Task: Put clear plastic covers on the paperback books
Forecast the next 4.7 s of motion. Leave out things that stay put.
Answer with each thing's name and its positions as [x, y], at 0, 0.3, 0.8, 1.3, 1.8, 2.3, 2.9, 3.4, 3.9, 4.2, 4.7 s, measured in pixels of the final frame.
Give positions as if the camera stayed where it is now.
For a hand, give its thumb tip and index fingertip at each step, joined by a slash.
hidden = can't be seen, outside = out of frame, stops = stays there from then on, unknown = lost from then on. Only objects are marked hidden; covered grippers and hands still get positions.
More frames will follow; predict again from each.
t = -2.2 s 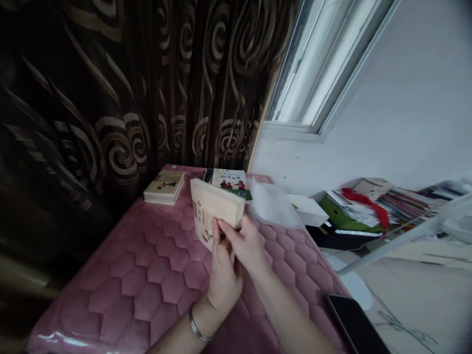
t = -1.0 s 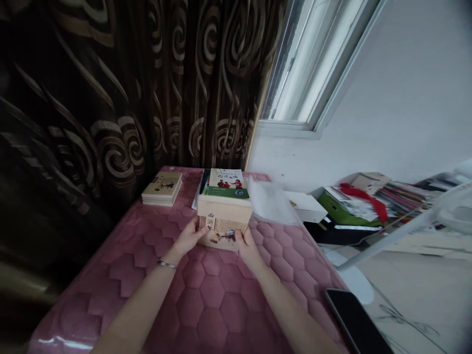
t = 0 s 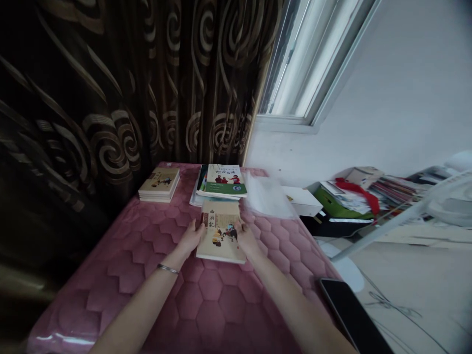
left hand: [205, 223]/[204, 219] [201, 234]/[203, 219] [221, 244]/[225, 229] [201, 241]/[207, 231] [203, 264]/[206, 237] [203, 263]/[205, 238] [209, 264]/[216, 257] [206, 261]/[206, 264] [201, 261]/[201, 267] [202, 261]/[203, 264] [213, 260]/[214, 265]

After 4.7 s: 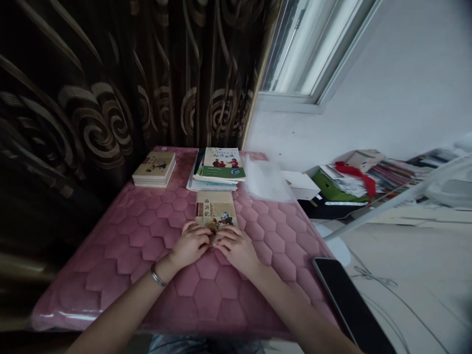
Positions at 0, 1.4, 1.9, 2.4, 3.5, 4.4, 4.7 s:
beige illustrated paperback book: [216, 217] [216, 217] [213, 230] [210, 215] [209, 211] stops
left hand: [209, 243]/[210, 248] [209, 225]/[203, 223] [201, 226]/[198, 222] [201, 195]/[194, 192] [180, 215]/[190, 213] [197, 226]/[196, 229] [187, 225]/[187, 228]
right hand: [217, 244]/[215, 247] [232, 240]/[231, 244] [228, 212]/[227, 205] [238, 216]/[233, 210] [238, 215]/[231, 209] [224, 227]/[223, 230] [237, 227]/[234, 231]

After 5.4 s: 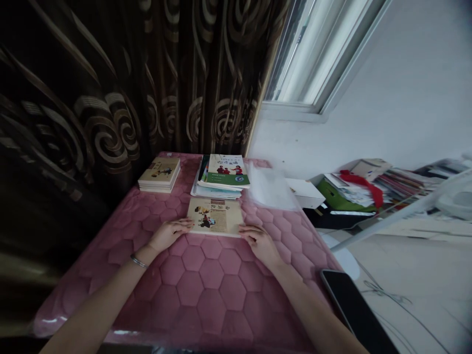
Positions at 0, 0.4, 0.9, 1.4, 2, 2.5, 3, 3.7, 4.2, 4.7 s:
beige illustrated paperback book: [215, 216] [214, 216] [213, 214] [214, 216] [215, 216] [214, 216] [215, 215] [214, 219] [219, 232] [216, 223]
left hand: [187, 230]/[192, 233] [182, 230]/[187, 222] [209, 233]/[213, 233] [195, 230]/[195, 233] [187, 230]/[190, 231] [182, 230]/[189, 230] [215, 241]/[222, 226] [212, 233]/[222, 227] [200, 236]/[209, 232] [195, 222]/[205, 220]
right hand: [245, 234]/[238, 237] [247, 237]/[243, 231] [216, 234]/[214, 233] [234, 233]/[232, 235] [245, 235]/[242, 233] [249, 236]/[243, 233] [236, 205]/[233, 204] unknown

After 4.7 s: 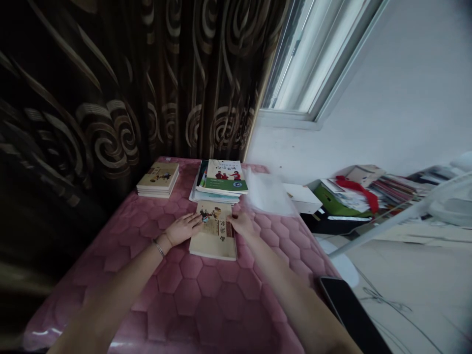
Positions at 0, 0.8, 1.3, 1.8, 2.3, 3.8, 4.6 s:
left hand: [193, 228]/[203, 226] [194, 232]/[198, 220] [194, 233]/[198, 227] [204, 255]/[207, 255] [201, 254]/[202, 255] [201, 259]/[204, 255] [195, 254]/[195, 258]
right hand: [229, 217]/[227, 220] [231, 223]/[227, 215] [232, 223]/[227, 216] [212, 259]/[211, 257] [224, 256]/[225, 259] [229, 262]/[223, 256] [236, 257]/[233, 259]

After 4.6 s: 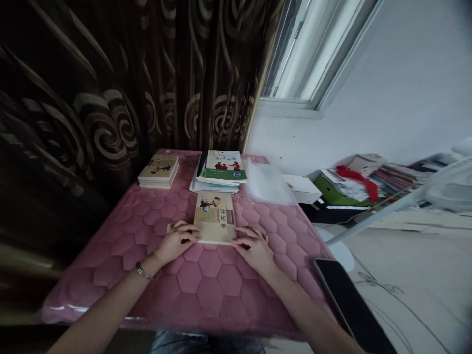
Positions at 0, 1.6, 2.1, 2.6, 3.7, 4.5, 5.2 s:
left hand: [196, 240]/[196, 244] [199, 206]/[199, 205] [210, 198]/[209, 193] [181, 199]/[183, 199] [208, 226]/[211, 229] [191, 225]/[190, 227] [206, 227]/[212, 228]
right hand: [235, 241]/[232, 244] [239, 208]/[237, 206] [233, 203]/[234, 202] [237, 206]/[236, 204] [212, 228]/[211, 227] [238, 228]/[237, 226] [212, 229]/[211, 227]

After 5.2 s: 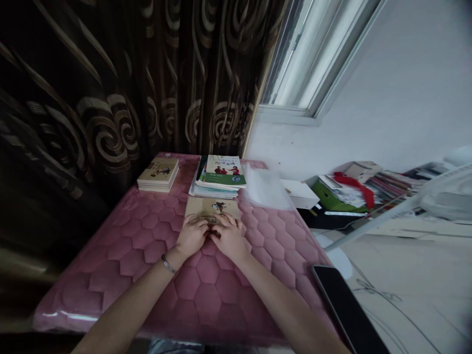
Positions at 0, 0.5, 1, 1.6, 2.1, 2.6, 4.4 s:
beige illustrated paperback book: [212, 213] [213, 215] [212, 215] [213, 216] [211, 221] [214, 228] [216, 221]
left hand: [205, 232]/[211, 233] [190, 231]/[192, 232] [187, 231]/[191, 231] [184, 233]/[187, 226] [197, 237]/[195, 234] [203, 215]/[202, 214] [211, 215]/[204, 211]
right hand: [212, 234]/[210, 232] [236, 234]/[235, 232] [239, 235]/[238, 231] [220, 202]/[222, 204] [219, 205]/[225, 208] [230, 225]/[231, 227] [230, 221]/[228, 214]

